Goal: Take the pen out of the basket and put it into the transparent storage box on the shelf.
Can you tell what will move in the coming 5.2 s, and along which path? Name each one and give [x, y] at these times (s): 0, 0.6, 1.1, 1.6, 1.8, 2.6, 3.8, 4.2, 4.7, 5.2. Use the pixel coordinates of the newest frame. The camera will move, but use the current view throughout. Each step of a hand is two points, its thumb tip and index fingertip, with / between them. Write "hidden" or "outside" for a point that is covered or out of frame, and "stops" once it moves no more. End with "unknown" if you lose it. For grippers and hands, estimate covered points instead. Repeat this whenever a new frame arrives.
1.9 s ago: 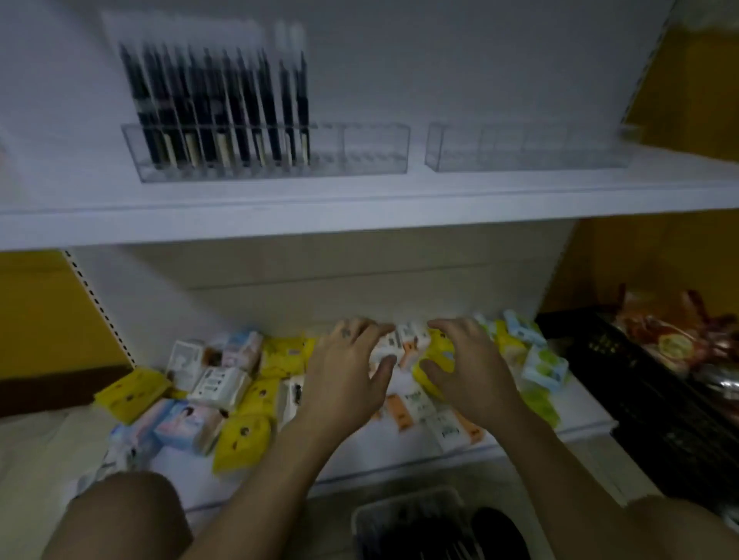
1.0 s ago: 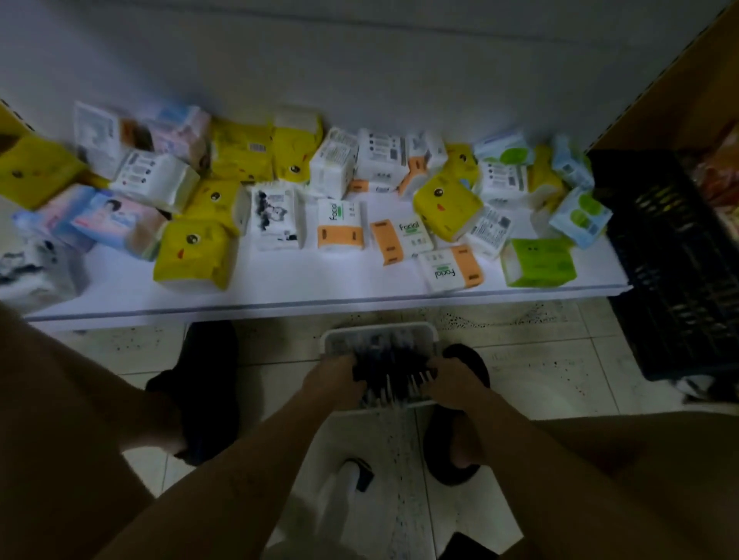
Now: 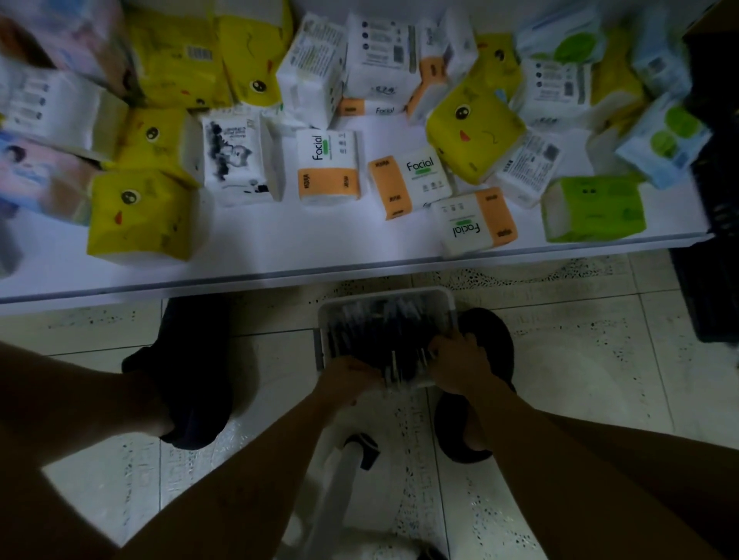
black pen with clear cap: hidden hidden [367, 339] [339, 302] [310, 229] hidden hidden hidden hidden hidden
black pen with clear cap: hidden hidden [443, 336] [439, 294] [408, 256] hidden hidden hidden hidden hidden
left hand: [380, 374]/[376, 378] [357, 373]/[357, 369] [364, 355]/[375, 362] [368, 297]/[370, 308] [321, 215]/[337, 228] unknown
right hand: [432, 361]/[435, 352] [431, 357]/[440, 371] [440, 329]/[456, 347] [424, 305]/[408, 310] [405, 287]/[384, 301] unknown

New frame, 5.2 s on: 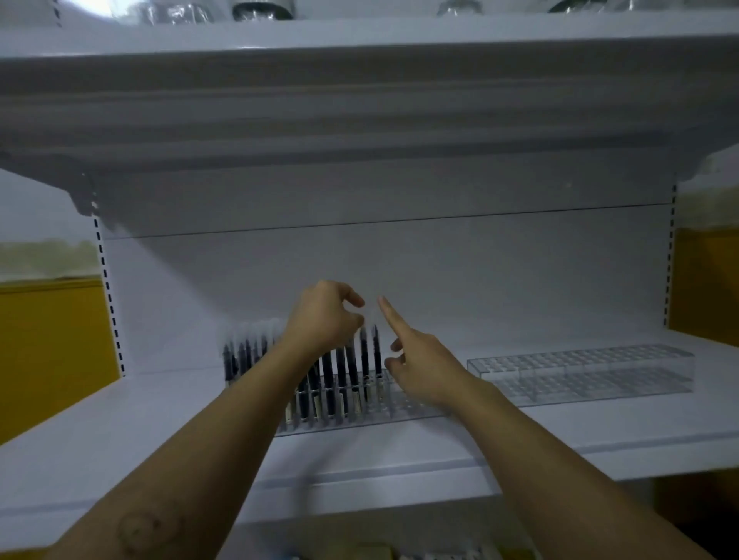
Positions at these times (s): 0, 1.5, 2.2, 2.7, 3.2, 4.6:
left hand: [364, 315]/[363, 298] outside outside outside outside outside
right hand: [384, 358]/[380, 291] outside outside outside outside outside

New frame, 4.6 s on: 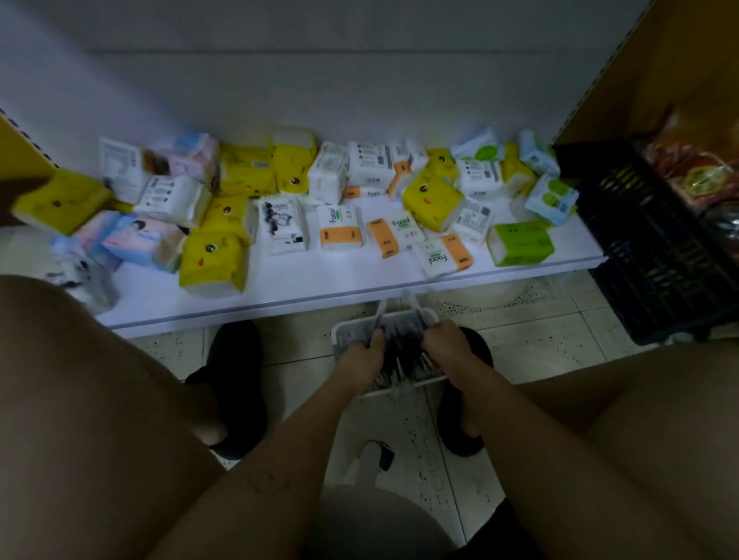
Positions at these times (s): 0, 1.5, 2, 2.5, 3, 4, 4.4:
black pen with clear cap: [421, 321] outside hidden hidden outside outside hidden

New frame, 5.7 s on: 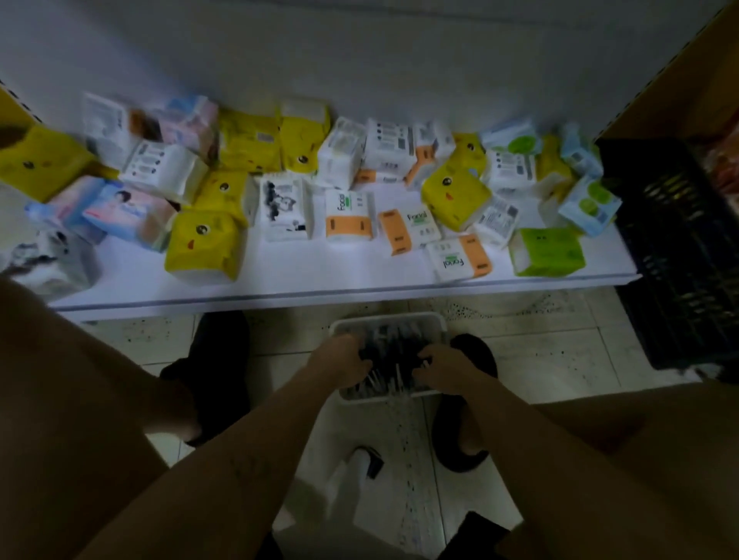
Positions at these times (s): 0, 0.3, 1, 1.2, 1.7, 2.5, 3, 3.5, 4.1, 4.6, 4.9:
black pen with clear cap: hidden hidden hidden hidden [368, 343] [354, 251] [411, 95] hidden hidden hidden hidden
black pen with clear cap: hidden hidden hidden hidden [414, 349] [433, 252] [467, 95] hidden hidden hidden hidden
left hand: [370, 361]/[362, 348] [394, 384]/[391, 389] [388, 377]/[376, 379] [374, 366]/[369, 365] [365, 347]/[369, 356] [379, 234]/[376, 237] [436, 24]/[432, 51] unknown
right hand: [412, 369]/[423, 353] [408, 367]/[416, 373] [395, 379]/[397, 381] [399, 379]/[400, 378] [416, 352]/[419, 368] [430, 254]/[418, 239] [494, 67]/[445, 87] unknown

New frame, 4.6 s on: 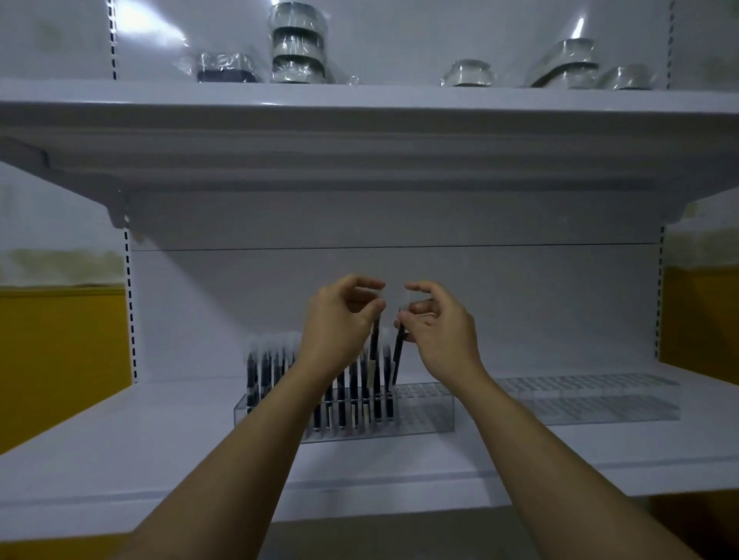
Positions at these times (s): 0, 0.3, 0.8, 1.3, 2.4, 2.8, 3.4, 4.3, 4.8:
black pen with clear cap: [374, 343] [377, 351] [379, 364] [379, 383] hidden hidden hidden hidden hidden
black pen with clear cap: [400, 342] [397, 346] [389, 374] [389, 382] hidden hidden hidden hidden hidden
left hand: [384, 298]/[385, 284] [384, 308]/[385, 296] [385, 312]/[383, 303] [383, 330]/[379, 327] outside/[426, 559] outside outside outside outside
right hand: [401, 310]/[404, 287] [400, 318]/[401, 297] [394, 363]/[382, 324] [400, 373]/[386, 323] outside/[474, 543] outside outside outside outside

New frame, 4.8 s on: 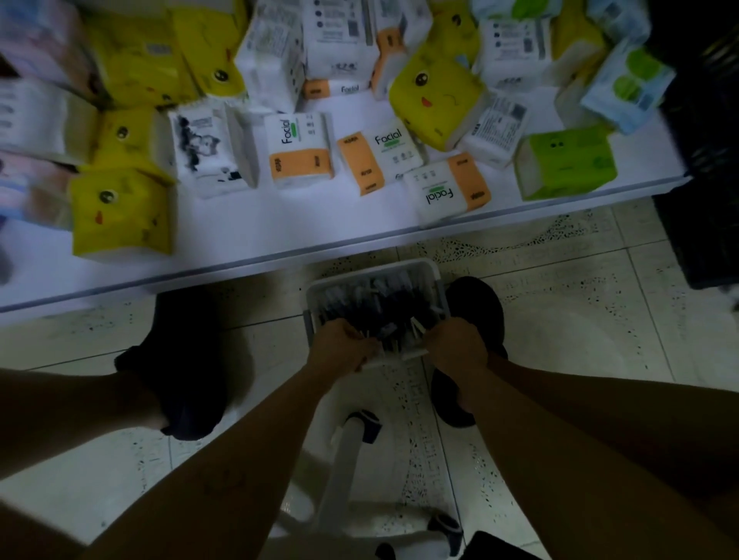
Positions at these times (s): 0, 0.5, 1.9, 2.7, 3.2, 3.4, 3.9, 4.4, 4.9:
black pen with clear cap: [360, 335] [352, 306] hidden hidden hidden hidden hidden hidden hidden
black pen with clear cap: [420, 329] [410, 309] hidden hidden hidden hidden hidden hidden hidden
left hand: [376, 340]/[363, 351] [340, 335]/[346, 324] unknown
right hand: [433, 338]/[438, 350] [429, 317]/[422, 332] unknown

